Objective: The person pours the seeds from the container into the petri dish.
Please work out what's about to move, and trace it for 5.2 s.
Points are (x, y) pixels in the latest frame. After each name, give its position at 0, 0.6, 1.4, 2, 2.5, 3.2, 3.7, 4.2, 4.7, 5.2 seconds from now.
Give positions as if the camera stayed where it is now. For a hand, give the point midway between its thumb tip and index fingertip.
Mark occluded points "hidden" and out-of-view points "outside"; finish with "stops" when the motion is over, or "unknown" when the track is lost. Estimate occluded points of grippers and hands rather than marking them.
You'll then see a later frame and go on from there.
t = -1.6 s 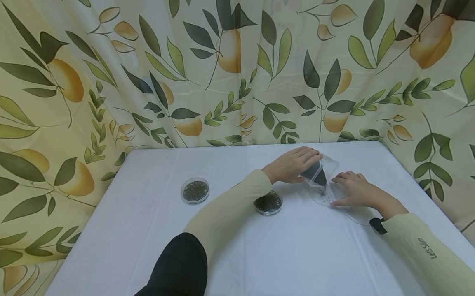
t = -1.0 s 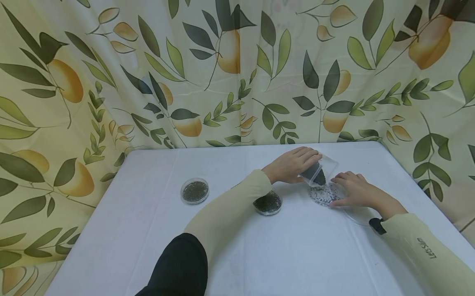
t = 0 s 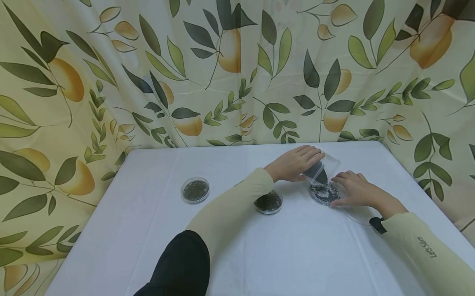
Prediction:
clear plastic seed container: (321, 168) (321, 166) (321, 163) (323, 162) (319, 165) (314, 165) (305, 163) (294, 162) (289, 164) (288, 163)
left hand: (325, 166) (325, 165) (325, 161) (327, 160) (323, 164) (317, 163) (308, 160) (298, 160) (294, 162) (292, 161)

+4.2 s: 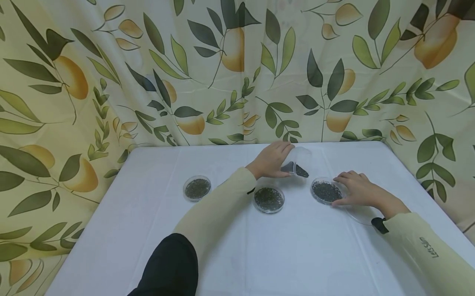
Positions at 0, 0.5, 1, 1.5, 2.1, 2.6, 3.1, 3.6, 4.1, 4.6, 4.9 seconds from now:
clear plastic seed container: (297, 162) (292, 164) (290, 163) (286, 161) (279, 160) (275, 161) stops
left hand: (301, 160) (296, 162) (294, 160) (288, 159) (279, 160) (274, 161) (274, 158) (281, 154) (297, 158) (319, 173) (325, 179)

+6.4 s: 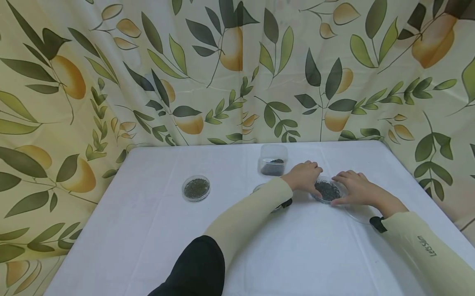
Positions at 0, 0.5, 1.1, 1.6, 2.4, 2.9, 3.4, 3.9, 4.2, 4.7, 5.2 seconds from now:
clear petri dish lid: (361, 210) (361, 210) (361, 210) (361, 210) (360, 206) (359, 206) (360, 201) (352, 189) (340, 186) (330, 185) (326, 188)
right hand: (338, 192) (338, 192) (338, 192) (346, 192) (367, 208) (366, 208) (366, 199) (354, 187) (345, 183) (338, 179) (333, 182)

